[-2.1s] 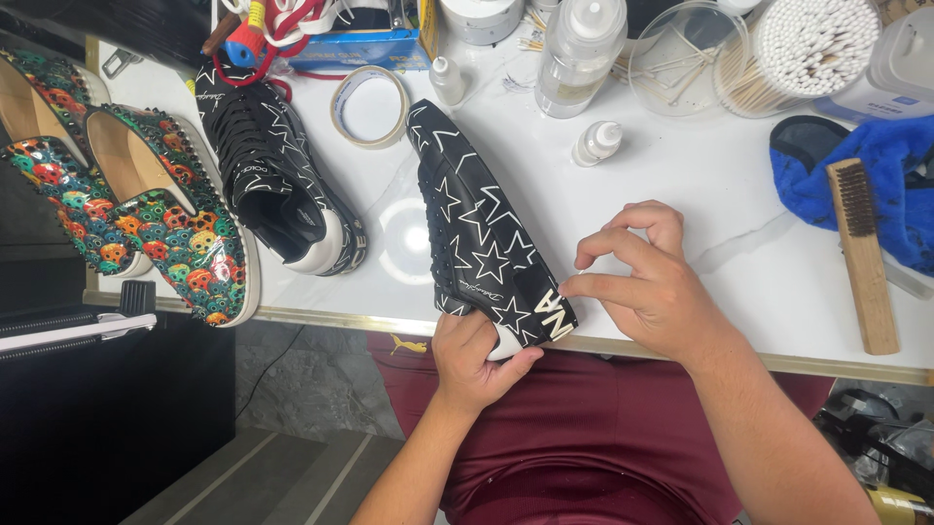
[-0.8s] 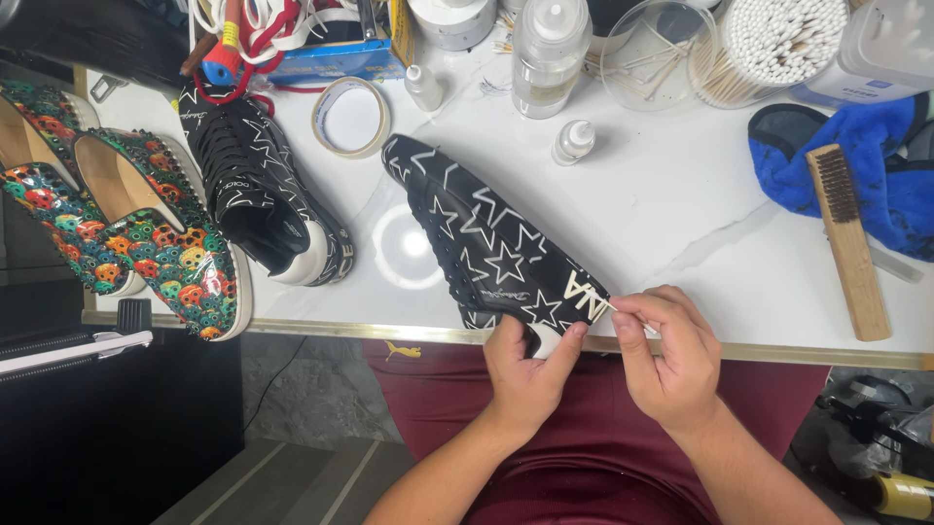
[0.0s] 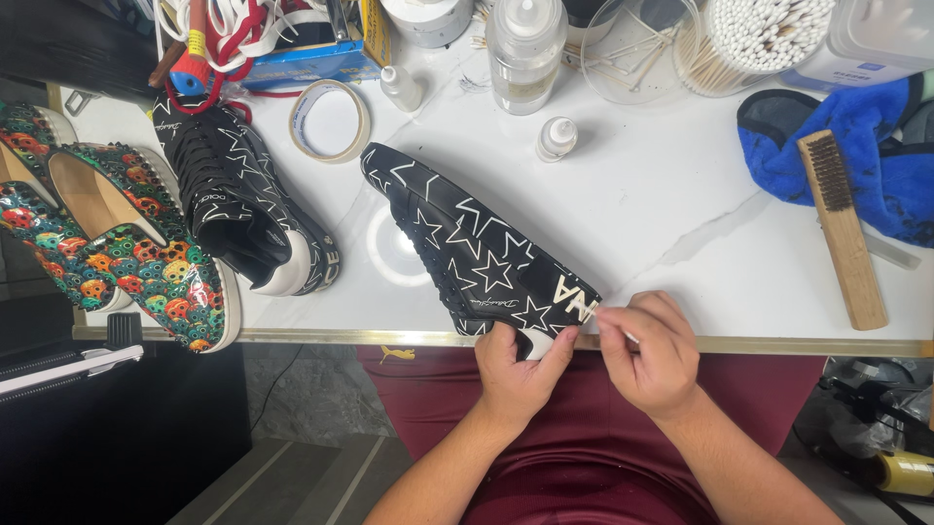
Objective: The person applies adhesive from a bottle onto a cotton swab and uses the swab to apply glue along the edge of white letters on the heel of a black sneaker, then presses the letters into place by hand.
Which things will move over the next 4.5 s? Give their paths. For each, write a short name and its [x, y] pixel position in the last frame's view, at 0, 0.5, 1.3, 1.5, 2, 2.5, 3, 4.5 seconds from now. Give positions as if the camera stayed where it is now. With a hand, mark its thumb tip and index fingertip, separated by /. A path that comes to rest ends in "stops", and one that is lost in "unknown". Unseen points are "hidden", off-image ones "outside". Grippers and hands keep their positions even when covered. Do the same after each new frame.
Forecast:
cotton swab: [613, 325] [622, 326] [619, 334] [617, 327] [609, 328] [607, 329] [602, 306] [601, 298]
right hand: [599, 314]/[605, 309] [607, 310]/[613, 307] [599, 312]/[603, 306] [598, 310]/[602, 304] [595, 319]/[600, 311] [597, 315]/[601, 308] [606, 301]/[607, 292] [602, 296]/[609, 290]

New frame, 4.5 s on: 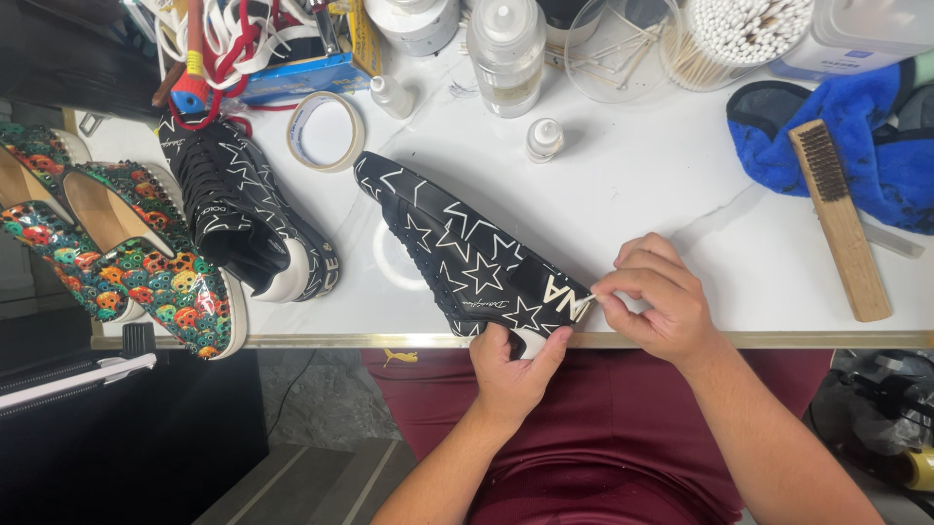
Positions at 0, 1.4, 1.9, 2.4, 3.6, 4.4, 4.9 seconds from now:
cotton swab: [594, 298] [593, 306] [610, 347] [602, 345] [607, 336] [621, 317] [606, 307]
left hand: [565, 330]/[544, 310] [565, 331]/[543, 311] [543, 342]/[527, 322] [550, 340]/[533, 316] [553, 338]/[534, 313] [552, 341]/[533, 313] [558, 345]/[530, 308]
right hand: [595, 295]/[601, 290] [593, 306]/[601, 304] [602, 343]/[616, 331] [587, 337]/[601, 330] [593, 323]/[605, 316] [614, 315]/[627, 307] [611, 306]/[621, 298]

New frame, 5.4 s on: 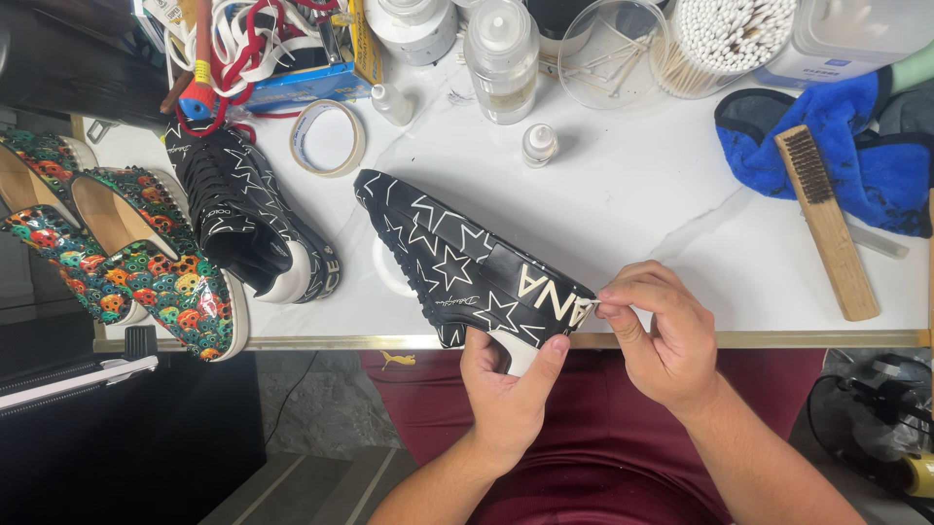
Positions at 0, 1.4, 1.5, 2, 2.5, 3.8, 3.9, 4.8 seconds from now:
black sneaker with white stars: [467, 264] [467, 264] [468, 263] [468, 264] [467, 263] [464, 282] stops
cotton swab: [595, 303] [599, 318] [596, 307] [598, 320] [599, 321] [591, 329] [602, 322] [601, 324]
right hand: [601, 305]/[606, 294] [598, 313]/[602, 308] [598, 306]/[604, 304] [595, 312]/[601, 309] [595, 316]/[601, 311] stops

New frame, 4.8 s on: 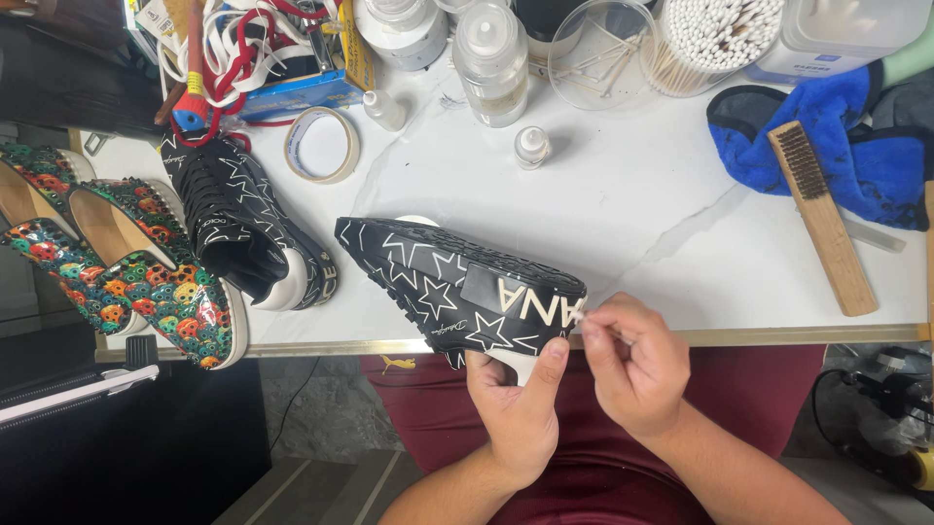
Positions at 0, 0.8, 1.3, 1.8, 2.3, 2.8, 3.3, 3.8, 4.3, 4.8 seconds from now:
black sneaker with white stars: [461, 284] [463, 286] [466, 285] [449, 270] [450, 270] [450, 271] [450, 271] [450, 273] [450, 269] [444, 277]
cotton swab: [595, 324] [603, 321] [600, 309] [593, 286] [582, 273] [578, 268] [577, 285] [579, 265] [577, 276] [599, 281]
left hand: [558, 347]/[526, 322] [565, 343]/[534, 319] [571, 342]/[538, 316] [563, 303]/[539, 287] [564, 301]/[538, 286] [564, 301]/[538, 285] [564, 301]/[540, 288] [564, 302]/[536, 287] [565, 302]/[538, 287] [557, 310]/[528, 287]
right hand: [590, 322]/[596, 313] [592, 319]/[600, 307] [597, 309]/[610, 298] [598, 290]/[598, 275] [586, 276]/[588, 268] [585, 276]/[587, 270] [583, 286]/[587, 282] [586, 269]/[587, 265] [585, 281]/[587, 276] [601, 279]/[603, 272]

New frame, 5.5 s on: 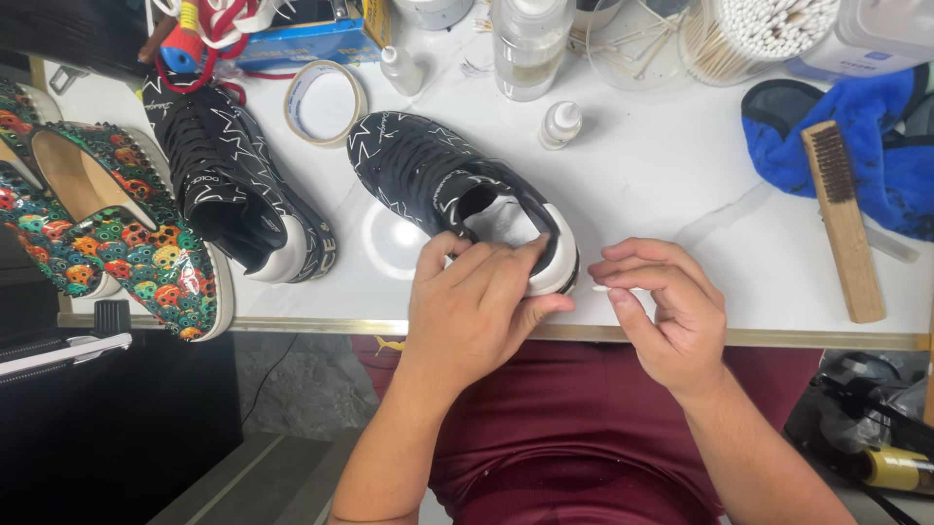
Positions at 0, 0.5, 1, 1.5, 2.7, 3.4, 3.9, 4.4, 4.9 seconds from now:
black sneaker with white stars: [455, 197] [449, 190] [456, 193] [456, 192] [455, 224] [445, 229] [398, 241] [412, 243] [421, 242]
cotton swab: [609, 289] [601, 286] [593, 281] [586, 288] [608, 275] [643, 267] [552, 292] [536, 283] [532, 287]
left hand: [575, 299]/[539, 239] [599, 246]/[545, 259] [606, 225]/[552, 252] [607, 223]/[552, 254] [585, 272]/[542, 247] [531, 307]/[486, 285] [466, 332]/[423, 293] [491, 319]/[450, 290] [503, 315]/[468, 292]
right hand: [614, 286]/[609, 277] [605, 286]/[607, 280] [597, 281]/[603, 275] [586, 288]/[594, 284] [617, 279]/[616, 264] [646, 279]/[646, 271] [553, 310]/[565, 286] [537, 301]/[553, 275] [541, 295]/[552, 272]

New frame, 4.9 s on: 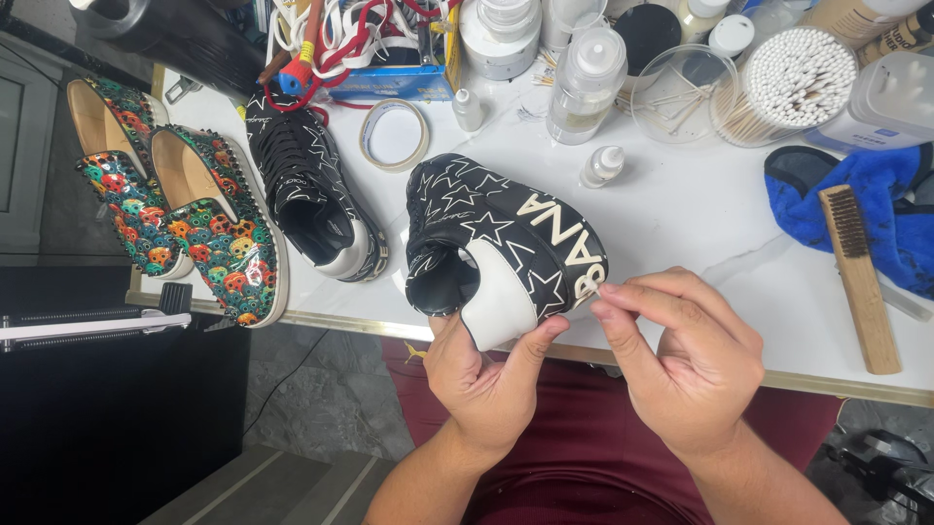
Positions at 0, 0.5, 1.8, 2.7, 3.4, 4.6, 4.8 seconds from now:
cotton swab: [593, 296] [594, 296] [606, 287] [618, 282] [614, 282] [609, 292] [600, 298]
right hand: [599, 305]/[613, 283] [599, 300]/[612, 284] [615, 289]/[626, 273] [629, 275]/[637, 265] [622, 280]/[633, 273] [612, 294]/[624, 283] [600, 304]/[611, 293]

